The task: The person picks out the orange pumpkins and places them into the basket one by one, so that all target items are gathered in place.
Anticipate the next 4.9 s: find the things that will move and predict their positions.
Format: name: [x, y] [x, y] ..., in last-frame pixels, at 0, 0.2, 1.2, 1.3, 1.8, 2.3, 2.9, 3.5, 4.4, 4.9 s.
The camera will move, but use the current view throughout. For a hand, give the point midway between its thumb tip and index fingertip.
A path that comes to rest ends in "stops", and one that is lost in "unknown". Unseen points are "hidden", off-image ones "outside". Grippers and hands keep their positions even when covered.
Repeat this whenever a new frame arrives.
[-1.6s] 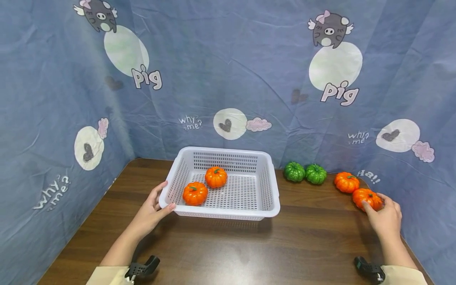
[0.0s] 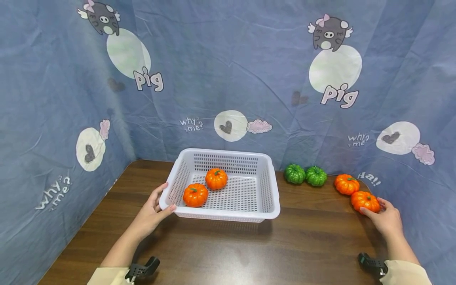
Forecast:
orange pumpkin: [365, 203] [364, 203] [363, 205] [363, 205] [360, 200] [352, 197] [340, 193] [322, 186] [291, 182] [277, 182]
right hand: [362, 202] [363, 201] [359, 204] [359, 203] [354, 199] [347, 197] [335, 193] [318, 186] [288, 183] [274, 183]

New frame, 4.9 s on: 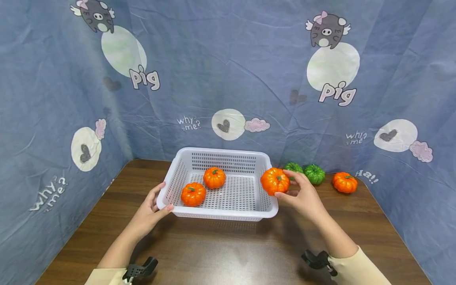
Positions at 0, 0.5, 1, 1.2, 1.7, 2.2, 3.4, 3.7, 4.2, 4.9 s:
orange pumpkin: [275, 181] [259, 181] [247, 184] [243, 187] [237, 189] [234, 195] stops
right hand: [272, 182] [254, 181] [243, 184] [239, 185] [231, 187] [229, 193] [230, 197] [230, 196] [232, 192] [244, 187]

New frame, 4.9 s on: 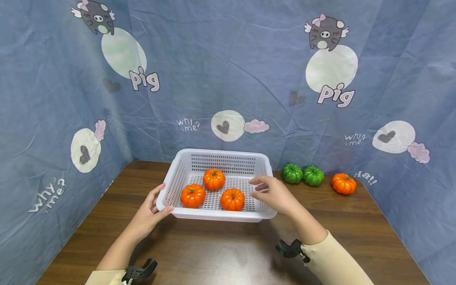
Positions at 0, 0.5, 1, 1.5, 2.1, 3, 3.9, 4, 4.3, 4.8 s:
right hand: [243, 188] [252, 190] [266, 186] [283, 184] [300, 180] [323, 180] [339, 180] [339, 180] stops

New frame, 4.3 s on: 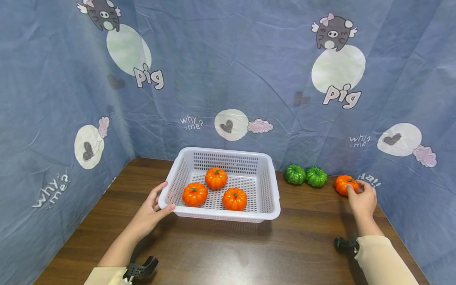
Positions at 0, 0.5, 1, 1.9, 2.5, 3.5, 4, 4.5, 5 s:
orange pumpkin: [346, 185] [346, 185] [346, 186] [345, 187] [345, 189] [344, 192] [340, 190] [333, 187] [321, 184]
right hand: [346, 182] [346, 182] [345, 183] [343, 184] [342, 186] [340, 190] [335, 188] [329, 185] [318, 183]

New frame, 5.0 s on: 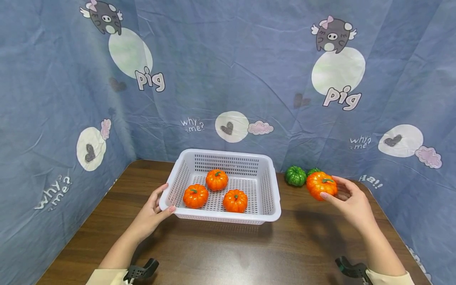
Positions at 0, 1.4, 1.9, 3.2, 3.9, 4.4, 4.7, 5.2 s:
orange pumpkin: [321, 186] [282, 170] [268, 166] [249, 170] [242, 175] [241, 178] stops
right hand: [319, 184] [280, 167] [266, 163] [244, 166] [236, 171] [235, 173] stops

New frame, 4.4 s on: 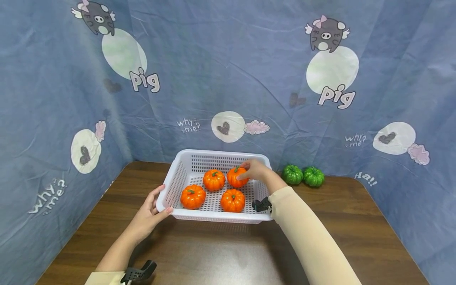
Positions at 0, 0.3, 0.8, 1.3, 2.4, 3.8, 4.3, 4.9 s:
right hand: [232, 172] [231, 174] [231, 176] [231, 176] [234, 168] [250, 174] [259, 183] [272, 192]

